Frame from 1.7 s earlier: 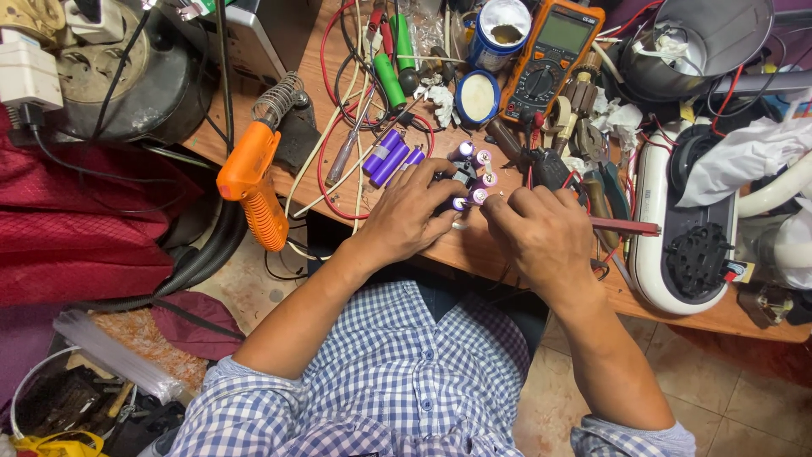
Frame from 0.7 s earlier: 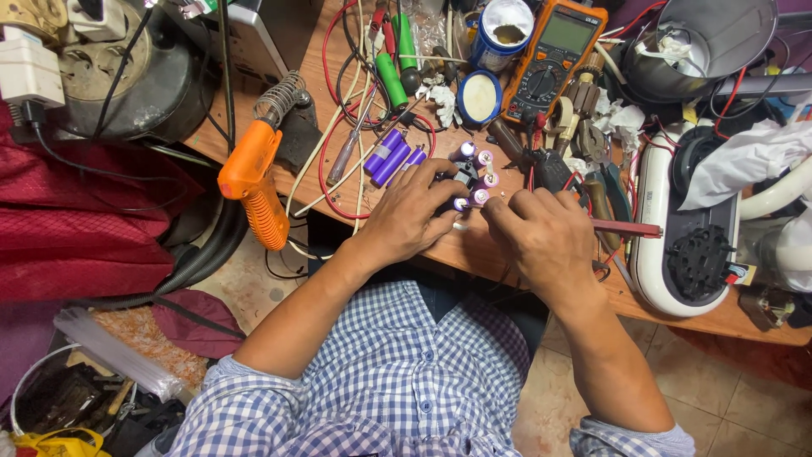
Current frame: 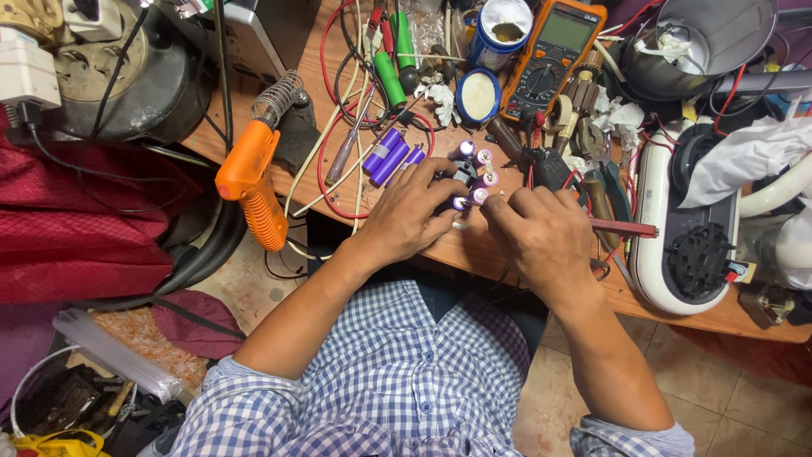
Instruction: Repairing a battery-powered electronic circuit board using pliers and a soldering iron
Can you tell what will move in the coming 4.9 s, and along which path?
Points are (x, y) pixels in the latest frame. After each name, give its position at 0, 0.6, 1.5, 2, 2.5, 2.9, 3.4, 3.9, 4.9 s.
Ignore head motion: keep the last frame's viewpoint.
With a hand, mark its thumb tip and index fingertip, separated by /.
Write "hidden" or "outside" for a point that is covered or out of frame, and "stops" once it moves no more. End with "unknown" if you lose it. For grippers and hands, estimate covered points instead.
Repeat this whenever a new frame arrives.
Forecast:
red-handled flat metal file: (605, 226) (606, 226) (606, 225) (609, 225) (608, 227) (609, 227) (608, 230) (633, 240) (581, 184)
left hand: (458, 214)/(467, 190) (458, 214)/(466, 190) (457, 214)/(467, 191) (458, 214)/(468, 191) (457, 214)/(466, 190) (458, 214)/(468, 190) (458, 213)/(469, 190) (456, 218)/(470, 183) (410, 221)/(408, 221)
right hand: (490, 210)/(494, 203) (487, 209)/(493, 203) (490, 206)/(495, 201) (492, 206)/(497, 199) (490, 208)/(497, 202) (491, 209)/(494, 203) (487, 214)/(494, 205) (564, 179)/(561, 140) (567, 180)/(570, 152)

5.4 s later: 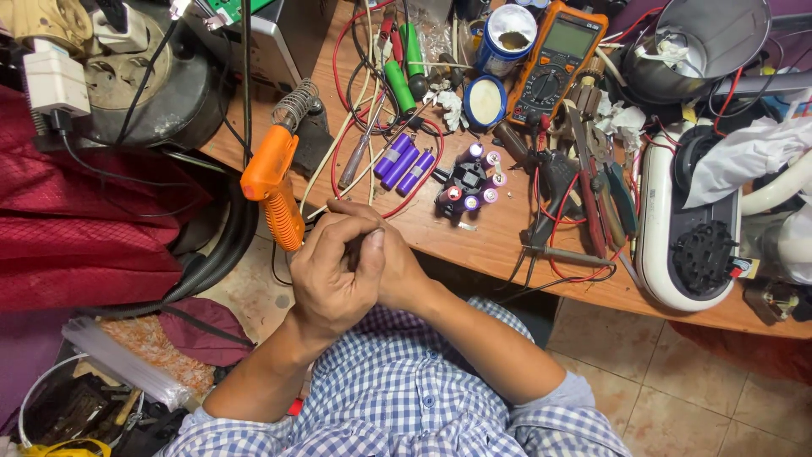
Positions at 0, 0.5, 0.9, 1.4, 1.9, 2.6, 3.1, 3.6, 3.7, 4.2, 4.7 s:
orange soldering gun: (270, 166) (260, 165) (309, 194) (545, 257) (591, 303) (554, 302) (549, 301) (540, 309) stops
thin coil of solder wire: hidden (362, 225) (345, 274) (386, 235) (441, 229) (444, 234) stops
left hand: (379, 233)/(378, 221) (359, 232)/(361, 223) (356, 270)/(360, 261) (404, 234)/(408, 226) (448, 232)/(450, 224) (449, 236)/(448, 232) (448, 236)/(449, 233) (449, 236)/(448, 232) (450, 235)/(448, 232) stops
right hand: (345, 239)/(331, 215) (260, 238)/(271, 195) (324, 284)/(312, 226) (529, 325)/(523, 247) (580, 339)/(581, 293) (538, 323)/(544, 298) (534, 322)/(538, 297) (520, 326)/(539, 299) stops

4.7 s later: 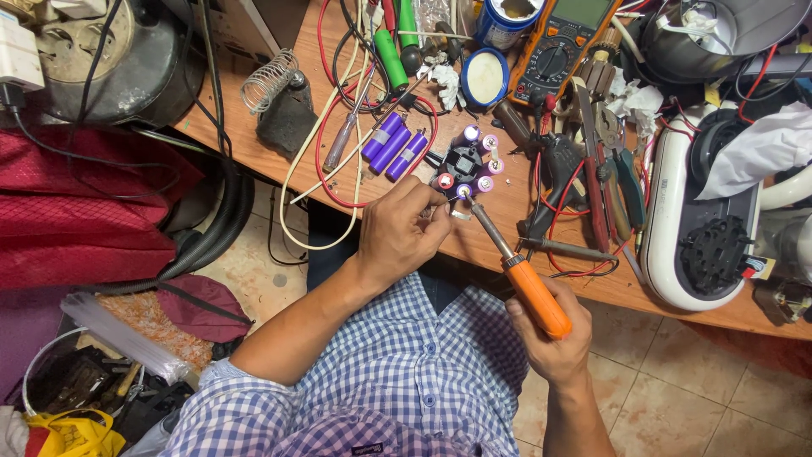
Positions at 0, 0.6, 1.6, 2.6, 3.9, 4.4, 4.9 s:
left hand: (440, 209)/(438, 206) (441, 207)/(440, 206) (443, 206)/(442, 204) (434, 213)/(452, 197) (443, 208)/(444, 183) (445, 206)/(448, 181) (447, 204)/(450, 180)

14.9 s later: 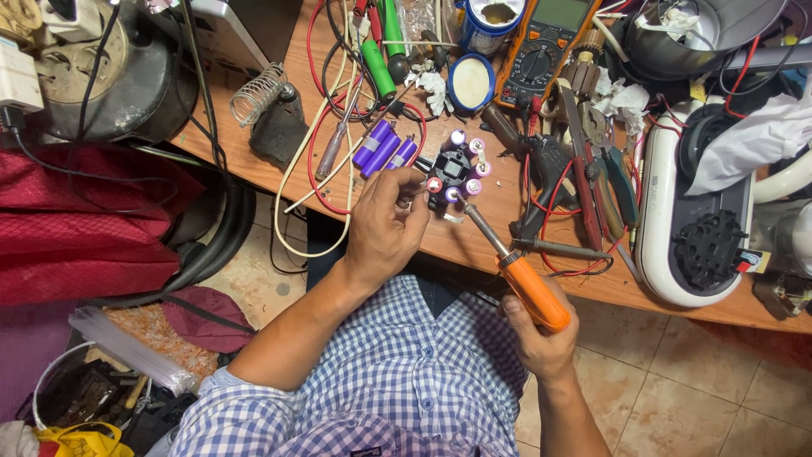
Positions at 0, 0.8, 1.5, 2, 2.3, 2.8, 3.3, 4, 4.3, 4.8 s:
orange soldering gun: (528, 286) (549, 295) (314, 251) (256, 195) (247, 156) (224, 161) (224, 156) (284, 203) (314, 200) (245, 190)
thin coil of solder wire: (410, 199) (367, 190) (233, 191) (183, 196) (162, 206) (136, 218) (135, 218) (186, 202) (215, 202) (173, 211)
left hand: (420, 199)/(420, 178) (377, 191)/(370, 177) (253, 184)/(232, 175) (191, 196)/(158, 193) (163, 208)/(131, 212) (142, 223)/(99, 222) (136, 228)/(96, 219) (189, 197)/(159, 200) (220, 202)/(191, 202) (170, 207)/(138, 209)
right hand: (508, 303)/(513, 278) (517, 318)/(536, 282) (317, 304)/(315, 236) (251, 253)/(256, 190) (235, 207)/(248, 149) (223, 227)/(233, 163) (227, 216)/(234, 156) (295, 268)/(287, 203) (306, 259)/(307, 194) (239, 250)/(242, 189)

